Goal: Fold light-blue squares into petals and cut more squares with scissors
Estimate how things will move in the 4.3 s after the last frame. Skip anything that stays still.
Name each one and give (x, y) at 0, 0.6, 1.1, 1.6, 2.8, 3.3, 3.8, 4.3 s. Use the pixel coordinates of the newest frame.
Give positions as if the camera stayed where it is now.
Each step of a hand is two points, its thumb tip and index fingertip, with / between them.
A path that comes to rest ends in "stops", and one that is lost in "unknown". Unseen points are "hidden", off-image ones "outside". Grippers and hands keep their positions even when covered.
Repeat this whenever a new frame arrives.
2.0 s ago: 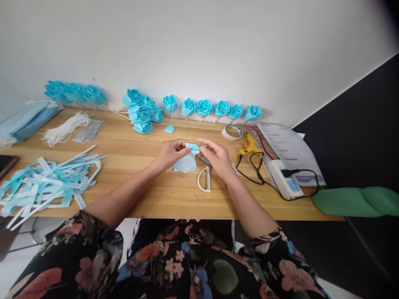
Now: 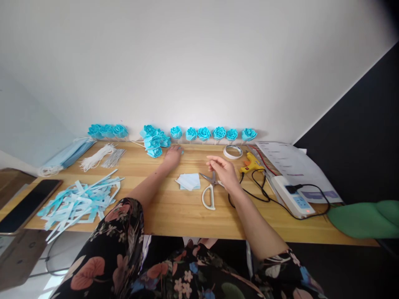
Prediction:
thin white tape roll: (233, 150) (233, 150) (233, 150) (233, 150) (231, 150) (207, 167) (194, 156) (185, 156)
white-handled scissors: (212, 186) (212, 186) (212, 186) (212, 186) (212, 186) (212, 186) (212, 182) (232, 158)
left hand: (180, 153)/(183, 150) (180, 156)/(181, 149) (182, 174)/(184, 160) (191, 185)/(197, 178) (192, 181)/(196, 174) (204, 168)/(208, 171) (186, 157)/(189, 162) (177, 153)/(178, 166)
right hand: (211, 161)/(207, 157) (212, 160)/(208, 156) (216, 163)/(211, 158) (211, 196)/(207, 180) (230, 156)/(230, 158) (211, 166)/(206, 167) (212, 190)/(212, 181) (232, 163)/(224, 155)

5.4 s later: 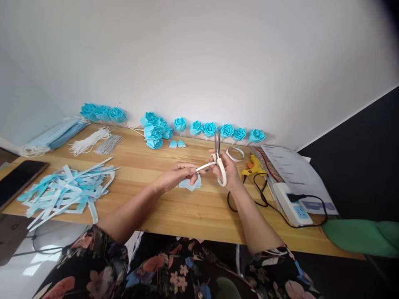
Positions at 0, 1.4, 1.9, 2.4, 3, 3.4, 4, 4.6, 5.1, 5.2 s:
thin white tape roll: (204, 168) (188, 154) (196, 162) (198, 160) (189, 150) (187, 151) (194, 158) (191, 151) (195, 155) (195, 156)
white-handled scissors: (218, 161) hidden (198, 175) (203, 171) (200, 175) (202, 174) stops
left hand: (197, 169)/(204, 174) (177, 145)/(187, 161) (188, 164)/(195, 170) (189, 161)/(195, 169) (184, 153)/(186, 161) (177, 147)/(183, 161) (190, 163)/(185, 174) (188, 161)/(191, 165) (190, 168)/(188, 175) (190, 168)/(187, 176)

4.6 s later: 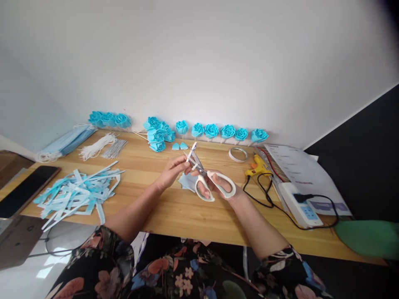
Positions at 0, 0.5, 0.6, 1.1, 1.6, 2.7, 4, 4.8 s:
left hand: (189, 162)/(193, 167) (192, 169)/(190, 177) (192, 169)/(189, 177) (192, 166)/(195, 169) (185, 155)/(188, 160) (190, 164)/(185, 174) (180, 150)/(184, 160) (189, 162)/(188, 173)
right hand: (213, 175)/(193, 176) (216, 176)/(194, 177) (216, 176)/(194, 178) (214, 174)/(195, 180) (211, 184)/(191, 180) (213, 176)/(195, 180) (217, 174)/(196, 173) (213, 176)/(194, 178)

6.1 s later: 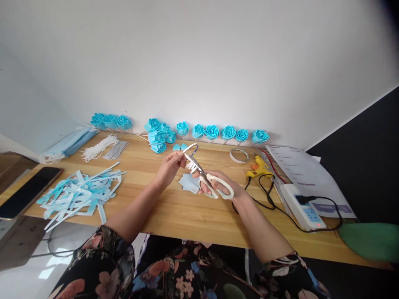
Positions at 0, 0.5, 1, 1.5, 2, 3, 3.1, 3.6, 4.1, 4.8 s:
thin white tape roll: (190, 151) (194, 155) (195, 155) (196, 156) (197, 157) (193, 154) (192, 153) (192, 153) stops
left hand: (183, 152)/(184, 162) (184, 155)/(188, 165) (187, 162)/(190, 171) (189, 160)/(193, 165) (189, 160)/(189, 171) (186, 156)/(191, 160) (185, 155)/(190, 159) (185, 157)/(188, 165) (190, 161)/(195, 163) (190, 160)/(194, 164)
right hand: (214, 183)/(192, 177) (211, 179)/(192, 179) (212, 176)/(193, 180) (212, 174)/(194, 177) (207, 176)/(194, 177) (211, 181)/(193, 178) (210, 179)/(194, 178) (207, 176)/(194, 177) (208, 176)/(192, 176) (210, 174)/(194, 178)

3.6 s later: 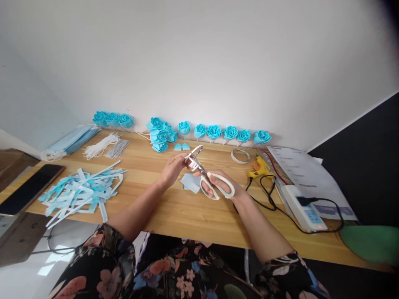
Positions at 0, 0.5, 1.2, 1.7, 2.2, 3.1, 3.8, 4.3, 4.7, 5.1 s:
left hand: (187, 157)/(190, 164) (192, 161)/(197, 163) (192, 159)/(195, 163) (188, 154)/(192, 155) (182, 149)/(190, 155) (191, 158)/(193, 158) (191, 157)/(188, 165) (192, 160)/(191, 165) (189, 155)/(190, 162) (189, 157)/(189, 163)
right hand: (209, 176)/(195, 176) (210, 176)/(194, 176) (212, 174)/(195, 177) (217, 181)/(195, 178) (211, 179)/(194, 177) (210, 178)/(195, 175) (206, 179)/(194, 177) (206, 177)/(195, 176) (210, 176)/(195, 174) (210, 176)/(194, 174)

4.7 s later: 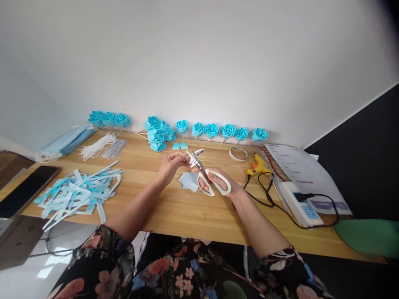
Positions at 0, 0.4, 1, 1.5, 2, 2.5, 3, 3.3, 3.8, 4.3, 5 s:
thin white tape roll: (196, 154) (198, 155) (197, 153) (195, 152) (189, 148) (189, 149) (187, 151) (192, 153) (195, 154) stops
white-handled scissors: (203, 171) (203, 172) (204, 172) (197, 176) (204, 173) stops
left hand: (187, 154)/(188, 161) (186, 156)/(187, 162) (186, 156)/(186, 159) (188, 155)/(191, 158) (182, 149)/(183, 158) (182, 151)/(181, 159) (180, 148)/(182, 157) (186, 153)/(188, 160) (189, 156)/(190, 161) stops
right hand: (208, 174)/(193, 173) (208, 174)/(192, 173) (209, 171)/(192, 175) (205, 181)/(188, 180) (212, 172)/(193, 173) stops

